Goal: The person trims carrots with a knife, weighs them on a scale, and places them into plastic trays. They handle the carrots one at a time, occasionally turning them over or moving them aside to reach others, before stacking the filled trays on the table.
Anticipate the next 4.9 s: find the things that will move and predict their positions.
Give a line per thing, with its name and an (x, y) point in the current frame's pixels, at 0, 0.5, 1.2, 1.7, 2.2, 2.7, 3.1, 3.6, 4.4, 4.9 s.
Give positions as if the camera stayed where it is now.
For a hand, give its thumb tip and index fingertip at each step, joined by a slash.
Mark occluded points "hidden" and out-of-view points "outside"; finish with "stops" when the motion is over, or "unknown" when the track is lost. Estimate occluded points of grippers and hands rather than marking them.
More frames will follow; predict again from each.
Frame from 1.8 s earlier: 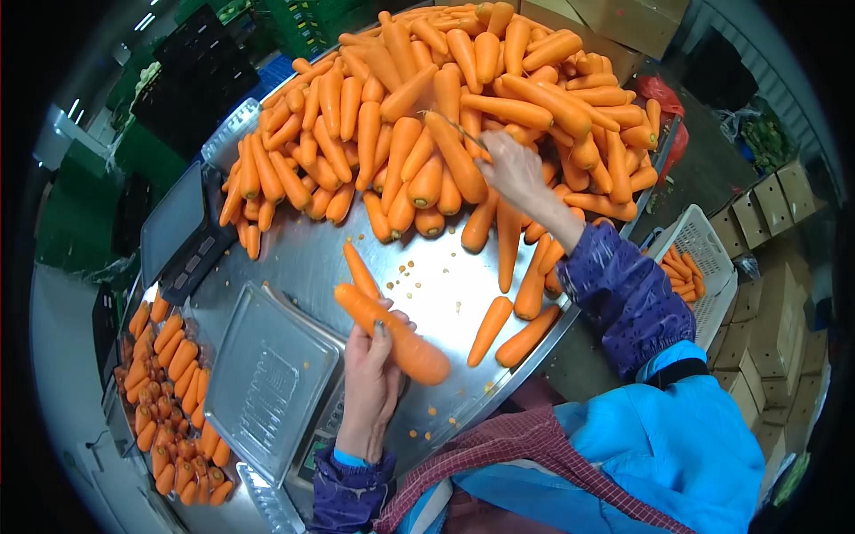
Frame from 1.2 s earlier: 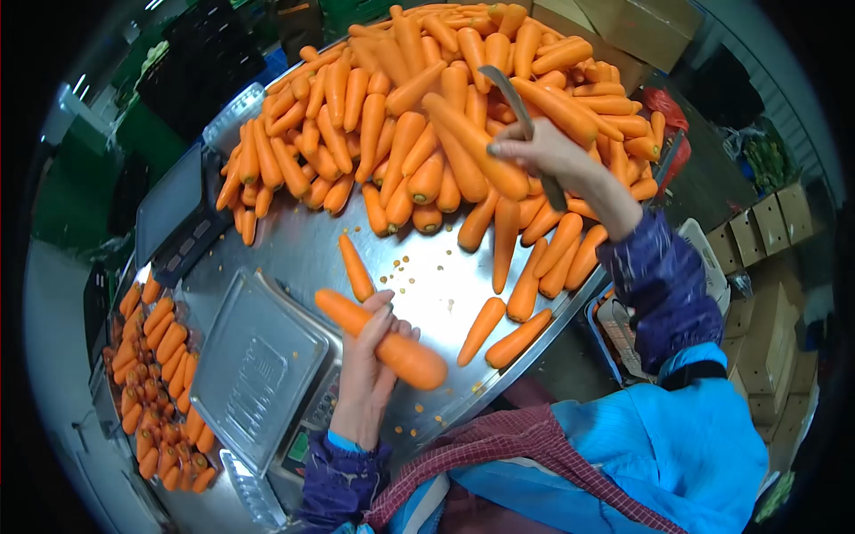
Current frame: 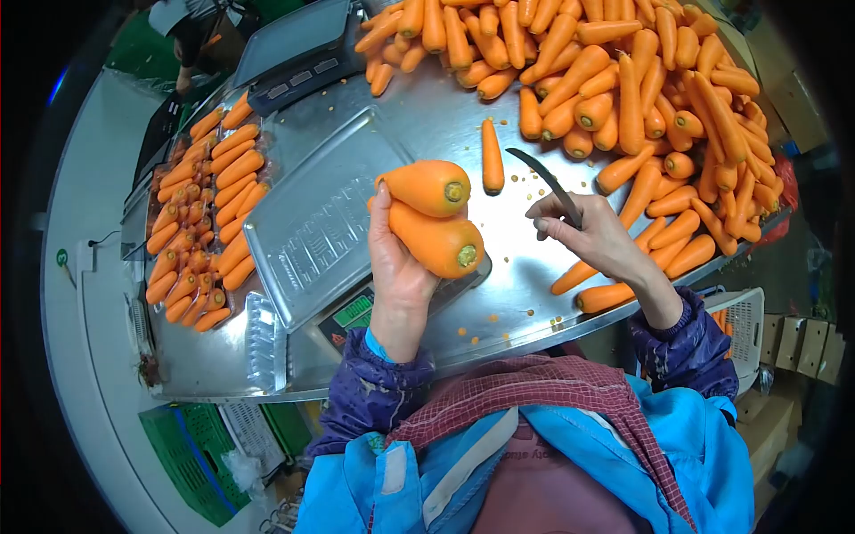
curved knife: (556, 190) (546, 203) (547, 76) (587, 16) (568, 109) (567, 142) (550, 138) (444, 205) (352, 176) (356, 186)
carrot: (433, 240) (292, 261) (332, 229) (307, 255) (307, 255) (307, 255) (307, 255) (307, 255) (315, 260) (328, 265)
carrot: (427, 187) (258, 222) (319, 220) (300, 235) stops
carrot: hidden hidden hidden (542, 65) (536, 168) (510, 206) (468, 206) (375, 238) (311, 218) (323, 239)
left hand: (380, 186)/(416, 174) (288, 226)/(262, 201) (324, 233)/(308, 198) (355, 175)/(355, 163) (505, 176)/(533, 184) (511, 253)/(503, 207) (480, 250)/(464, 204) (367, 228)/(397, 215) (295, 290)/(281, 268) (315, 284)/(293, 271)
right hand: (545, 226)/(536, 218) (541, 233)/(535, 229) (541, 76)/(544, 71) (545, 3)/(560, 21) (528, 83)/(538, 116) (555, 153)/(538, 138) (543, 153)/(536, 148) (412, 238)/(418, 212) (335, 203)/(334, 191) (356, 222)/(345, 202)

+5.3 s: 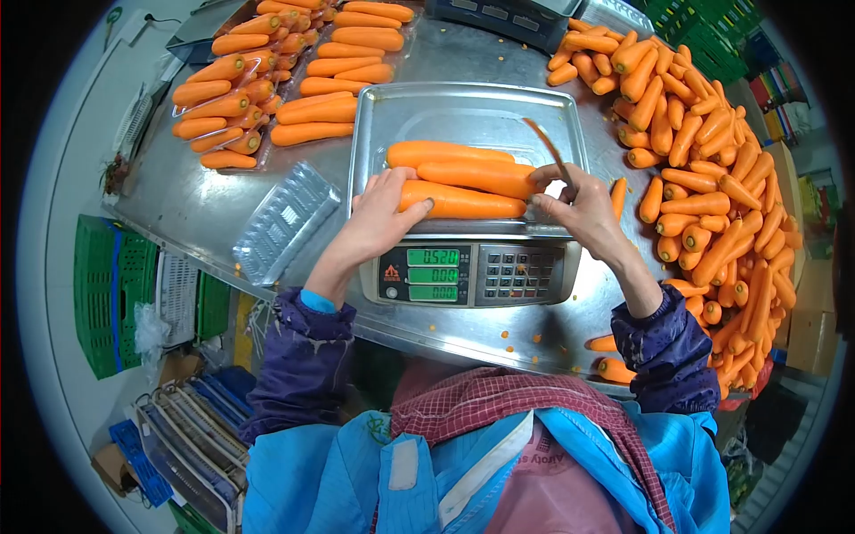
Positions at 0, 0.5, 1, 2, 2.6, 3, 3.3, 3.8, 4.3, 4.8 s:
curved knife: (564, 171) (565, 180) (497, 39) (485, 8) (629, 267) (655, 291) (724, 293) (719, 313) (708, 343) (700, 325)
carrot: (460, 202) (453, 201) (391, 60) (371, 23) (371, 23) (371, 23) hidden hidden hidden hidden
carrot: (445, 154) (443, 153) (394, 32) (378, 8) (378, 8) hidden hidden hidden hidden hidden
carrot: (482, 176) (486, 176) (422, 39) (389, 11) (389, 11) (389, 11) hidden hidden hidden hidden
clear plastic tray: (472, 187) (462, 183) (404, 50) (379, 21) (379, 21) (379, 21) hidden hidden hidden hidden
clear plastic tray: (286, 223) (286, 223) (286, 223) (286, 223) (283, 222) (280, 218) (266, 176) (490, 154) (476, 150) (476, 150)
carrot: (720, 254) (720, 254) (720, 254) (720, 254) (720, 254) (720, 254) (720, 254) (722, 273) (685, 298) (669, 317)
left hand: (426, 204)/(412, 176) (374, 200)/(372, 185) (332, 63)/(335, 58) (292, 109)/(291, 109) (281, 256)/(276, 255) (275, 254)/(272, 253) (255, 211)/(244, 204) (577, 215)/(580, 201) (693, 305)/(684, 290) (663, 334)/(668, 304)
right hand: (538, 204)/(536, 181) (547, 196)/(545, 188) (477, 54)/(482, 53) (457, 13)/(464, 13) (602, 265)/(597, 256) (638, 291)/(631, 282) (707, 286)/(722, 285) (729, 291)/(717, 286) (696, 340)/(691, 332) (703, 335)/(710, 323)

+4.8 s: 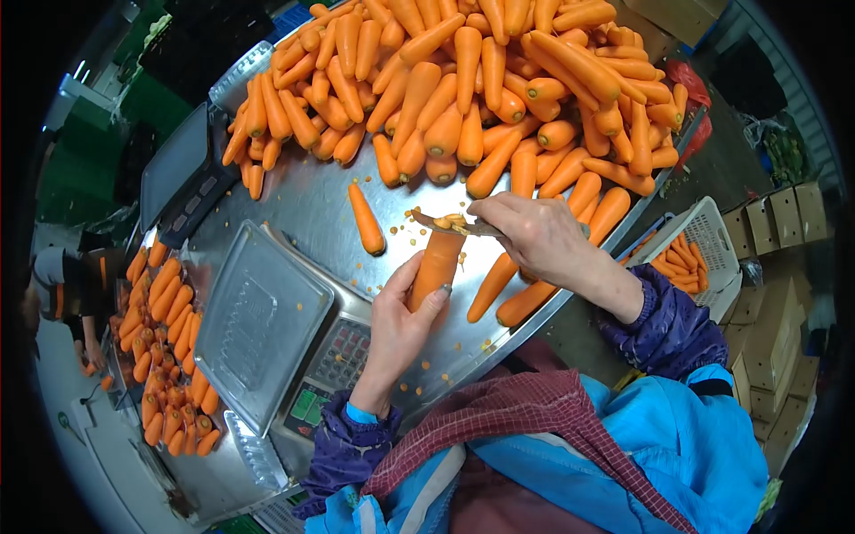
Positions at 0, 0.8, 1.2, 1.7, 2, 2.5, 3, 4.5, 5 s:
curved knife: (474, 228) (465, 100) (504, 113) (485, 221) (481, 225) (510, 124) hidden (402, 235) (379, 288)
carrot: (436, 270) (373, 267) (390, 261) (452, 279) (459, 288) (243, 303) (243, 341) stops
carrot: (468, 67) (468, 67) (438, 130) (442, 243) (452, 253) (230, 280) (227, 324) stops
carrot: hidden hidden hidden (494, 82) (494, 82) (494, 82) hidden (359, 304) (370, 274)
left hand: (444, 292)/(429, 256) (377, 266)/(375, 252) (403, 262)/(378, 211) (461, 304)/(437, 226) (465, 311)/(445, 239) (251, 327)/(217, 280) (183, 343)/(166, 329) (293, 332)/(322, 307) (321, 340)/(313, 306)
right hand: (494, 227)/(483, 211) (453, 110)/(459, 98) (479, 105)/(468, 113) (491, 214)/(470, 195) (497, 213)/(475, 194) (509, 135)/(503, 123) (489, 89)/(471, 73) (402, 258)/(391, 253) (353, 329)/(353, 298)

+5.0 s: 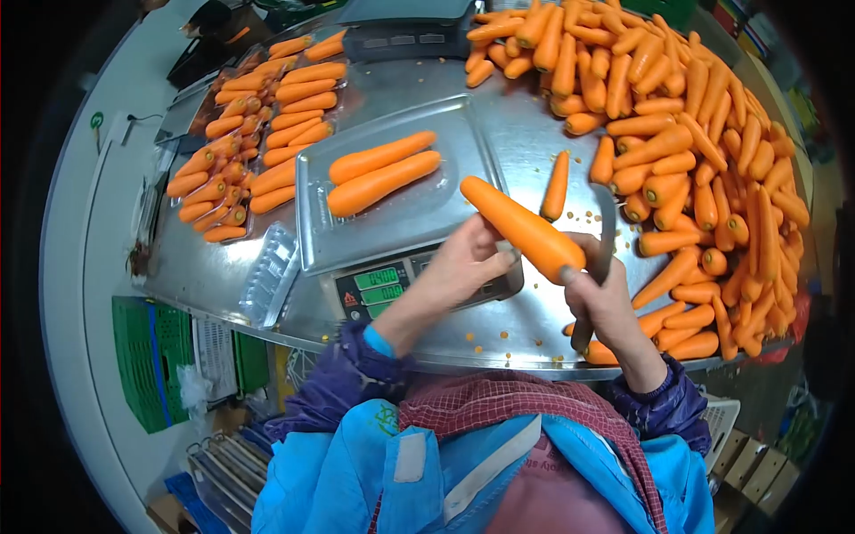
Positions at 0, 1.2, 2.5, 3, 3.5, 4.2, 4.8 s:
curved knife: (601, 260) (445, 161) (455, 156) (367, 85) (349, 95) (471, 171) (601, 254)
clear plastic tray: (387, 178) (387, 178) (373, 188) (311, 129) (301, 126) stops
carrot: (382, 184) (355, 203) (359, 204) (302, 139) (293, 135) (288, 130) (288, 130)
carrot: (381, 156) (318, 177) (331, 168) (279, 113) (278, 113) (278, 96) hidden
carrot: (526, 230) (421, 164) (400, 175) (330, 110) (312, 114) (304, 112) (304, 112)
left hand: (519, 253)/(516, 218) (333, 223)/(335, 194) (303, 216)/(309, 212) (265, 156)/(270, 150) (262, 155)/(262, 149) (280, 296)/(273, 298) (278, 298)/(272, 295)
right hand: (561, 271)/(559, 245) (412, 140)/(414, 149) (438, 177)/(444, 165) (359, 106)/(364, 99) (341, 109)/(349, 100) (443, 191)/(441, 184) (575, 265)/(568, 253)

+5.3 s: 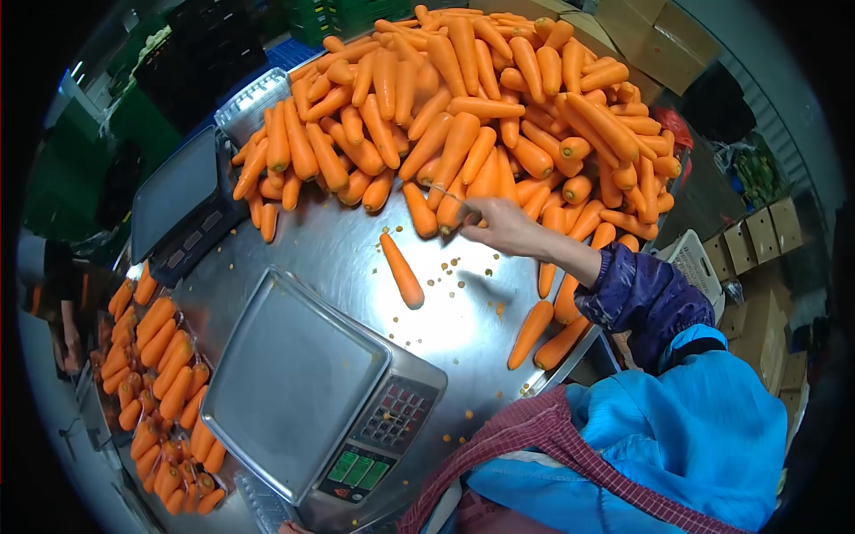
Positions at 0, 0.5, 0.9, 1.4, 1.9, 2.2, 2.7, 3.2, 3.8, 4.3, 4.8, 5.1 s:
curved knife: (470, 210) (524, 235) (581, 265) (673, 267) (725, 271) (692, 257) (599, 223) (591, 243) (600, 262) (518, 207) (616, 278) (603, 284)
carrot: (484, 179) (494, 174) (521, 229) (615, 248) hidden hidden hidden hidden hidden hidden hidden hidden
clear plastic tray: (267, 505) (267, 507) (271, 508) (264, 503) (261, 499) (277, 510) (269, 502) (273, 503) (262, 404) (294, 415) (294, 404) (294, 404)
carrot: hidden hidden hidden hidden hidden hidden hidden hidden (518, 191) (543, 215) (572, 248) (526, 303)
left hand: (293, 523)/(285, 523) (296, 528)/(288, 530) (293, 526)/(287, 527) (292, 526)/(286, 526) (289, 516)/(284, 519) (292, 519)/(291, 523) (290, 519)/(290, 522) (286, 521)/(282, 522) (281, 468)/(272, 465) (387, 416)/(381, 405) (532, 284)/(526, 267) (532, 308)/(510, 279)
right hand: (466, 233)/(468, 216) (489, 196)/(507, 173) (552, 273)/(554, 229) (649, 275)/(638, 244) (707, 244)/(703, 242) (638, 214)/(634, 205) (575, 226)/(569, 217) (574, 277)/(569, 267) (583, 277)/(580, 268) (506, 211)/(520, 187) (614, 244)/(589, 261) (591, 298)/(579, 289)

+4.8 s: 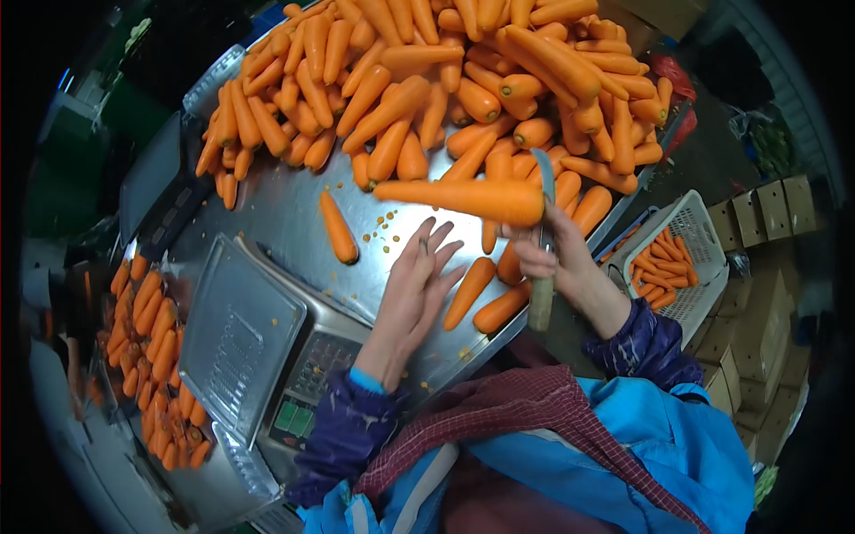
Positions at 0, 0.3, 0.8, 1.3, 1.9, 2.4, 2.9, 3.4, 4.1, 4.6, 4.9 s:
curved knife: (545, 238) (529, 244) (516, 212) (511, 212) (432, 149) (445, 93) (418, 186) (415, 324) (442, 287) (517, 192) (464, 228)
carrot: (468, 200) (414, 263) (404, 313) (386, 330) (393, 320) (340, 321) (340, 330) (350, 357) (413, 371) (341, 370) (352, 368)
carrot: (496, 197) (496, 197) (496, 197) (478, 219) (416, 299) (371, 306) (399, 283) (383, 292) (419, 310) (375, 308) (350, 309)
carrot: (412, 158) (412, 158) (412, 158) (412, 158) (412, 158) (407, 151) (397, 331) (411, 354) (434, 340) (376, 339) (317, 330)
left hand: (425, 243)/(433, 222) (424, 269)/(409, 236) (419, 330)/(405, 294) (418, 323)/(389, 277) (408, 298)/(398, 276) (332, 293)/(354, 275) (347, 309)/(381, 285) (346, 337)/(380, 300) (448, 373)/(434, 339) (320, 334)/(347, 305) (268, 336)/(296, 313)
right hand: (543, 195)/(509, 215) (509, 260)/(501, 248) (514, 229)/(505, 209) (481, 216)/(471, 213) (441, 170)/(431, 148) (408, 104)/(422, 111) (383, 234)/(394, 233) (427, 311)/(430, 302) (474, 272)/(463, 263) (485, 215)/(481, 223) (436, 268)/(436, 255)

